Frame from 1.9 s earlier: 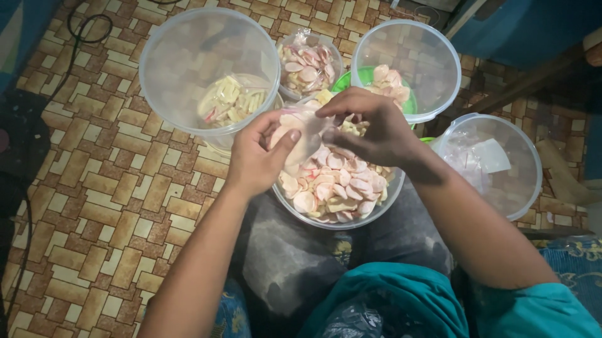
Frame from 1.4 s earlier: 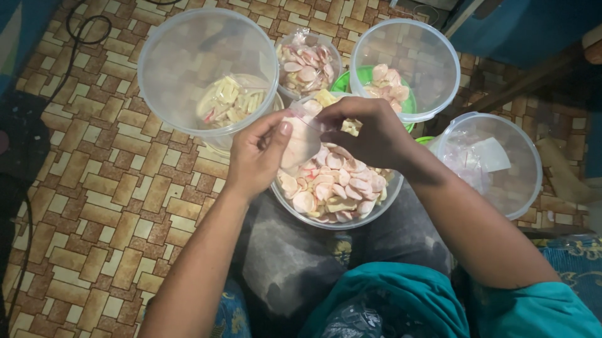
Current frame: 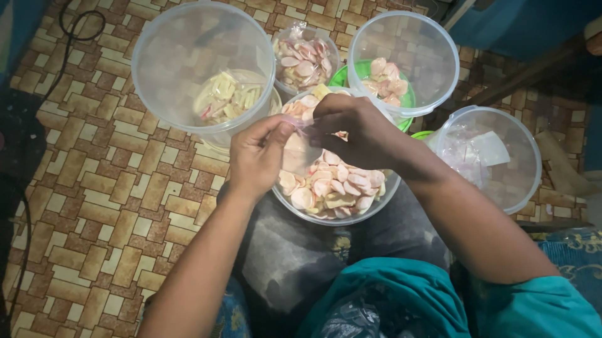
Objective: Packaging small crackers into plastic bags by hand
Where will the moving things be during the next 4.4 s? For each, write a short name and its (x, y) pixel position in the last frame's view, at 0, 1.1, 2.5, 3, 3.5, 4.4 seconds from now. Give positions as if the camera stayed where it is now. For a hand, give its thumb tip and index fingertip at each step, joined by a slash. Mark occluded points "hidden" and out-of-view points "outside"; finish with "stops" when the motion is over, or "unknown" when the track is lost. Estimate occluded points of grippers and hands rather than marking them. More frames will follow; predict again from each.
small clear bag with crackers: (297, 146) (273, 125) (283, 134) (288, 142) (296, 145) (298, 145)
pale yellow stick cracker: hidden hidden (327, 107) (316, 117) (313, 119) (307, 126)
left hand: (290, 120)/(294, 119) (245, 98)/(251, 96) (270, 109)/(268, 105) (284, 117)/(282, 115) (293, 124)/(289, 121) (290, 119)/(289, 113)
right hand: (311, 142)/(309, 139) (328, 173)/(313, 157) (329, 118)/(329, 99) (326, 113)/(317, 109) (323, 115)/(315, 109) (314, 130)/(313, 121)

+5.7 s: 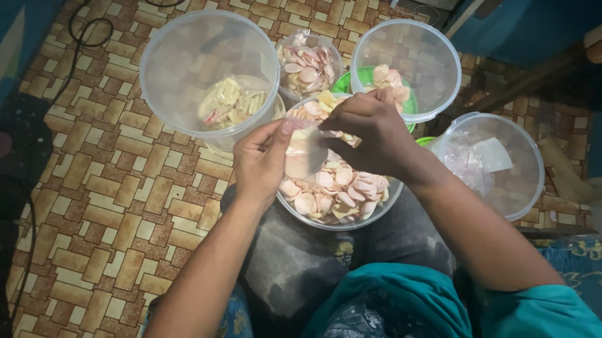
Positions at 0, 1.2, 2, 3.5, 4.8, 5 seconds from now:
pale yellow stick cracker: hidden hidden hidden (356, 135) (352, 138) (348, 124)
left hand: (288, 119)/(291, 114) (303, 141)/(289, 105) (306, 141)/(298, 109) (285, 142)/(276, 108) (287, 143)/(279, 112) (290, 146)/(283, 115)
right hand: (320, 138)/(322, 130) (319, 141)/(323, 142) (312, 152)/(342, 136) (366, 138)/(364, 128) (357, 138)/(356, 132) (357, 128)/(355, 122)

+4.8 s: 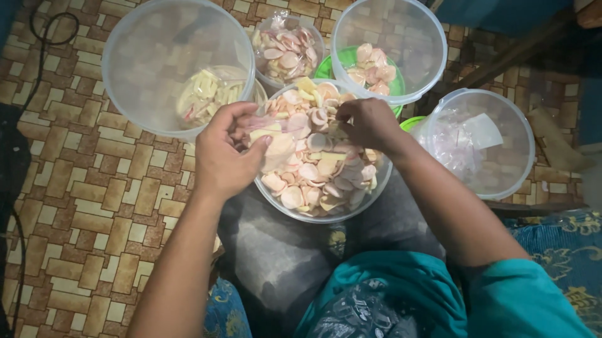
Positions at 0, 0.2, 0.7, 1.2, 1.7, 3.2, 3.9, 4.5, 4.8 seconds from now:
small clear bag with crackers: (276, 145) (277, 146) (276, 146) (276, 148) (273, 153) (275, 156) stops
pale yellow stick cracker: (336, 125) (327, 113) (295, 125) (289, 130) (279, 127) (272, 141) (258, 139) (257, 145) (251, 143)
left hand: (263, 138)/(251, 106) (266, 141)/(256, 109) (273, 139)/(267, 110) (274, 134)/(272, 123) (264, 124)/(263, 116) (264, 120)/(272, 112) (285, 135)/(278, 120) (279, 140)/(280, 119) (276, 136)/(277, 120)
right hand: (341, 125)/(339, 119) (337, 116)/(335, 110) (308, 123)/(304, 125) (305, 128)/(300, 129) (292, 125)/(288, 127) (297, 142)/(297, 135) (290, 131)/(300, 134) (287, 143)/(299, 143) (285, 136)/(293, 136)

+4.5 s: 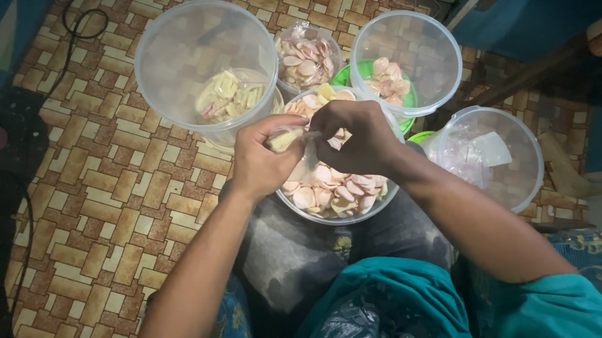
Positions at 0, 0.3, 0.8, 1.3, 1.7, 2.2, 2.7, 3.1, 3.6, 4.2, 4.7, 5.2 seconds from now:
small clear bag with crackers: (297, 153) (296, 154) (298, 153) (301, 162) (304, 164) (302, 151) (307, 143) (309, 154) (314, 159) (322, 151) (323, 144) (324, 136)
left hand: (303, 138)/(306, 118) (301, 134)/(303, 118) (305, 138)/(304, 121) (306, 133)/(307, 120) (304, 128)/(310, 117) (300, 130)/(294, 111) (298, 131)/(297, 109) (305, 149)/(312, 140) (306, 153)/(309, 150) (304, 152)/(304, 151) (300, 142)/(296, 140) (295, 137)/(296, 139)
right hand: (312, 141)/(324, 141) (311, 133)/(319, 134) (323, 139)/(323, 138) (322, 134)/(326, 137) (322, 144)/(323, 144) (325, 133)/(327, 131) (330, 128)/(323, 105) (319, 141)/(319, 133) (319, 144)/(321, 140) (341, 136)/(348, 132) (349, 128)/(364, 121) (320, 154)/(329, 142)

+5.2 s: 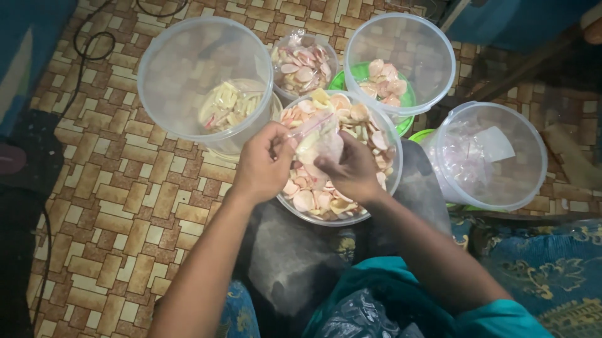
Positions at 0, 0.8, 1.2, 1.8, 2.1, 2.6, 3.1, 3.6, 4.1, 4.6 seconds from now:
small clear bag with crackers: (317, 139) (303, 148) (303, 164) (320, 167) (339, 166) (361, 143) (400, 79) (401, 84) (412, 74) (412, 74)
left hand: (288, 142)/(289, 143) (285, 131)/(268, 121) (286, 123)/(283, 137) (318, 141)/(301, 149) (345, 142)/(332, 149) (357, 108)/(343, 125) (392, 36)/(364, 40) (399, 81)/(402, 61) (375, 81)/(366, 80) (470, 163)/(504, 159)
right hand: (314, 157)/(322, 145) (297, 161)/(311, 140) (295, 172)/(309, 151) (309, 187)/(315, 149) (326, 188)/(327, 161) (386, 181)/(371, 113) (530, 108)/(525, 92) (513, 115)/(505, 104) (514, 118)/(504, 109) (540, 104)/(538, 99)

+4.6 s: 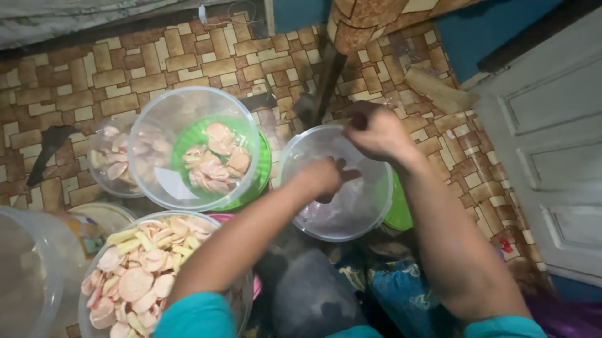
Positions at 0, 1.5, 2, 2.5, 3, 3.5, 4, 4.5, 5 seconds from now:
small empty clear plastic bag: hidden (279, 139) (241, 230) (189, 332) (177, 331) (154, 337) outside outside outside
left hand: (327, 194)/(354, 174) (246, 139)/(255, 141) (204, 238)/(193, 249) outside outside/(176, 329) outside outside outside outside
right hand: (342, 129)/(343, 118) (322, 151)/(323, 146) (274, 228)/(286, 230) (197, 324)/(204, 334) (190, 317)/(194, 318) outside/(169, 334) outside/(164, 336) (160, 333)/(152, 330) (132, 337)/outside

